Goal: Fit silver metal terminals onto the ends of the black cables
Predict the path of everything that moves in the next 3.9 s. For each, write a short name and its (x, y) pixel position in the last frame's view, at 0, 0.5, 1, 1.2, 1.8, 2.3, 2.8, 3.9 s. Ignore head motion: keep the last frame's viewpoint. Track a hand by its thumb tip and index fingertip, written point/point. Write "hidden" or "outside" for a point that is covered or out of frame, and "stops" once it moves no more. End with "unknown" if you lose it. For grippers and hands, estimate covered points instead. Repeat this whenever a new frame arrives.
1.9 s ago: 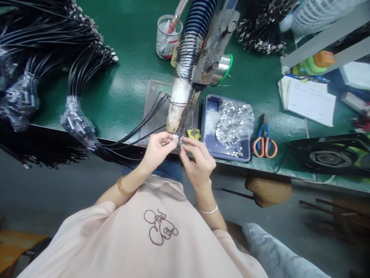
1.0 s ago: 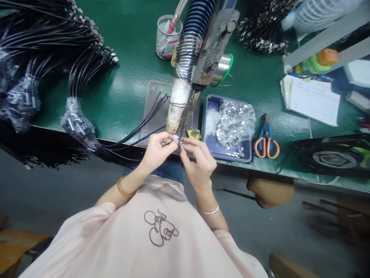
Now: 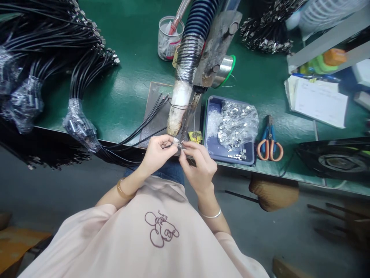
black cable: (166, 146) (167, 152) (166, 151) (165, 149) (166, 147) (166, 150) (166, 160) (165, 159)
silver metal terminal: (180, 144) (182, 147) (181, 148) (180, 146) (180, 143) (180, 147) (183, 158) (183, 155)
left hand: (182, 146)/(177, 148) (182, 151)/(179, 151) (182, 152)/(179, 154) (180, 149)/(178, 152) (179, 146)/(177, 149) (180, 148)/(176, 152) (184, 160)/(179, 169) (184, 161)/(180, 160)
right hand: (184, 150)/(180, 154) (187, 148)/(186, 151) (185, 151)/(183, 155) (183, 150)/(180, 154) (183, 147)/(179, 149) (184, 150)/(182, 153) (187, 154)/(190, 158) (189, 154)/(186, 156)

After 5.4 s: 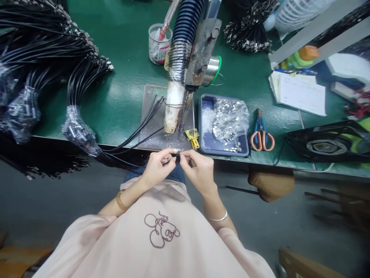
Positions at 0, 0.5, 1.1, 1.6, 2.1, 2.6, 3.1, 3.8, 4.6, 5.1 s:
black cable: (168, 160) (178, 169) (168, 156) (169, 156) (168, 157) (168, 158) (169, 159) (164, 153) (165, 144) (171, 159)
silver metal terminal: (177, 154) (191, 168) (180, 150) (180, 151) (179, 153) (180, 153) (180, 153) (177, 148) (179, 141) (183, 158)
left hand: (175, 159)/(178, 155) (188, 166)/(187, 172) (177, 153)/(174, 155) (177, 154)/(175, 157) (177, 155)/(174, 158) (176, 155)/(174, 158) (177, 157)/(178, 159) (176, 151)/(178, 153) (178, 143)/(176, 145) (181, 160)/(180, 164)
right hand: (182, 156)/(181, 163) (205, 135)/(206, 138) (185, 150)/(183, 152) (185, 149)/(182, 155) (185, 149)/(183, 156) (184, 149)/(181, 156) (182, 151)/(182, 160) (189, 151)/(188, 153) (183, 146)/(181, 151) (198, 153)/(198, 155)

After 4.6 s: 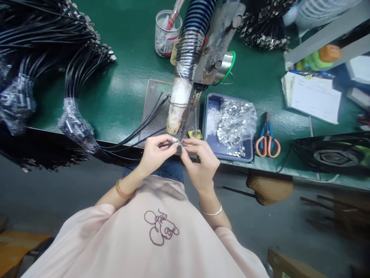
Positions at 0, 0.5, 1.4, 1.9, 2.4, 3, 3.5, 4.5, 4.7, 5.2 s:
black cable: (166, 144) (171, 160) hidden hidden hidden hidden hidden hidden hidden hidden
black cable: hidden hidden (172, 173) (163, 150) (168, 151) (167, 154) (167, 155) (166, 157) (165, 155) (165, 153)
silver metal terminal: (180, 142) (184, 160) hidden hidden hidden hidden hidden hidden hidden hidden
silver metal terminal: hidden hidden (228, 149) (235, 148) (183, 150) (182, 150) (181, 152) (180, 153) (181, 152) (180, 150)
thin solder wire: (196, 124) (199, 123) (212, 112) (217, 107) (198, 123) (196, 124) stops
left hand: (179, 145)/(177, 146) (181, 162)/(180, 166) (184, 183)/(186, 185) (180, 152)/(176, 152) (187, 150)/(177, 153) (188, 156)/(179, 155) (185, 157)/(179, 158) (184, 154)/(177, 159) (185, 155)/(177, 158) (184, 155)/(178, 153)
right hand: (184, 148)/(183, 154) (200, 156)/(200, 159) (223, 144)/(231, 150) (234, 146)/(237, 150) (189, 152)/(187, 155) (184, 152)/(182, 154) (185, 154)/(181, 155) (182, 152)/(183, 155) (186, 151)/(184, 152) (197, 149)/(194, 152)

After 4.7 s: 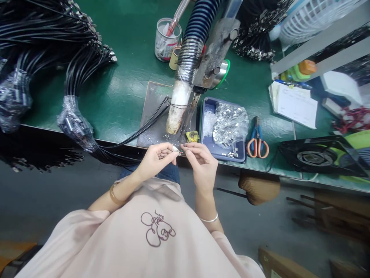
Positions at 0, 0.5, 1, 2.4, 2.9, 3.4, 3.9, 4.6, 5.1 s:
black cable: (165, 154) (165, 152) (165, 151) (164, 151) (164, 152) (165, 150) (166, 145) stops
silver metal terminal: (180, 151) (179, 149) (178, 151) (178, 149) (179, 151) (179, 152) (180, 147) (180, 143) (180, 143)
left hand: (185, 154)/(176, 157) (183, 154)/(177, 152) (183, 153)/(175, 156) (183, 151)/(173, 152) (183, 155)/(174, 157) (183, 153)/(176, 155) (184, 148)/(176, 150) (183, 142)/(176, 144) (180, 144)/(177, 144)
right hand: (185, 150)/(183, 152) (195, 149)/(192, 151) (182, 154)/(177, 152) (189, 151)/(187, 155) (191, 150)/(188, 155) (182, 157)/(182, 159) (184, 152)/(183, 156) (183, 148)/(180, 153) (183, 148)/(181, 154)

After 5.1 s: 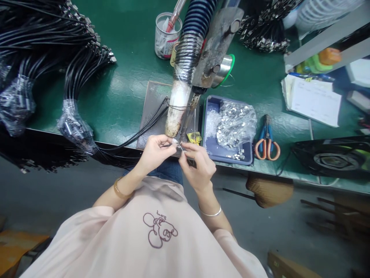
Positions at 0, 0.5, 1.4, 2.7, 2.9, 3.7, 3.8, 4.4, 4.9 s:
black cable: (165, 145) (165, 147) (164, 146) (163, 149) (164, 152) (165, 150) (164, 149) (164, 148) (162, 157)
silver metal terminal: (180, 145) (180, 146) (180, 144) (178, 146) (180, 154) (180, 147) (180, 146) (178, 147) (180, 154)
left hand: (180, 147)/(177, 147) (181, 147)/(177, 147) (184, 146)/(178, 147) (180, 150)/(176, 149) (182, 155)/(174, 156) (183, 150)/(175, 152) (181, 149)/(176, 151) (179, 148)/(175, 151) (178, 155)/(173, 162)

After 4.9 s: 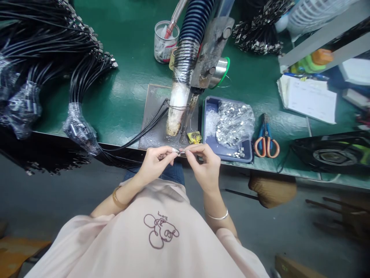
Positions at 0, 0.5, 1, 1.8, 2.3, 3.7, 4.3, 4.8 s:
black cable: (164, 156) (166, 157) (169, 160) (167, 155) (168, 158) (165, 151) (165, 147) (166, 146)
silver metal terminal: (181, 153) (180, 148) (184, 154) (180, 149) (181, 154) (180, 149) (181, 144) (180, 144)
thin solder wire: (191, 126) (197, 122) (213, 114) (198, 124) (194, 127) (193, 126) (195, 124) (195, 124)
left hand: (180, 153)/(175, 161) (178, 158)/(178, 153) (180, 158)/(181, 159) (182, 155)/(175, 155) (178, 156)/(174, 160) (184, 150)/(176, 154) (182, 147)/(176, 148) (184, 146)/(176, 149)
right hand: (186, 150)/(187, 156) (179, 154)/(179, 159) (220, 143)/(219, 149) (202, 153)/(204, 155) (187, 152)/(183, 158) (186, 154)/(185, 157) (185, 149)/(183, 153) (185, 149)/(184, 154)

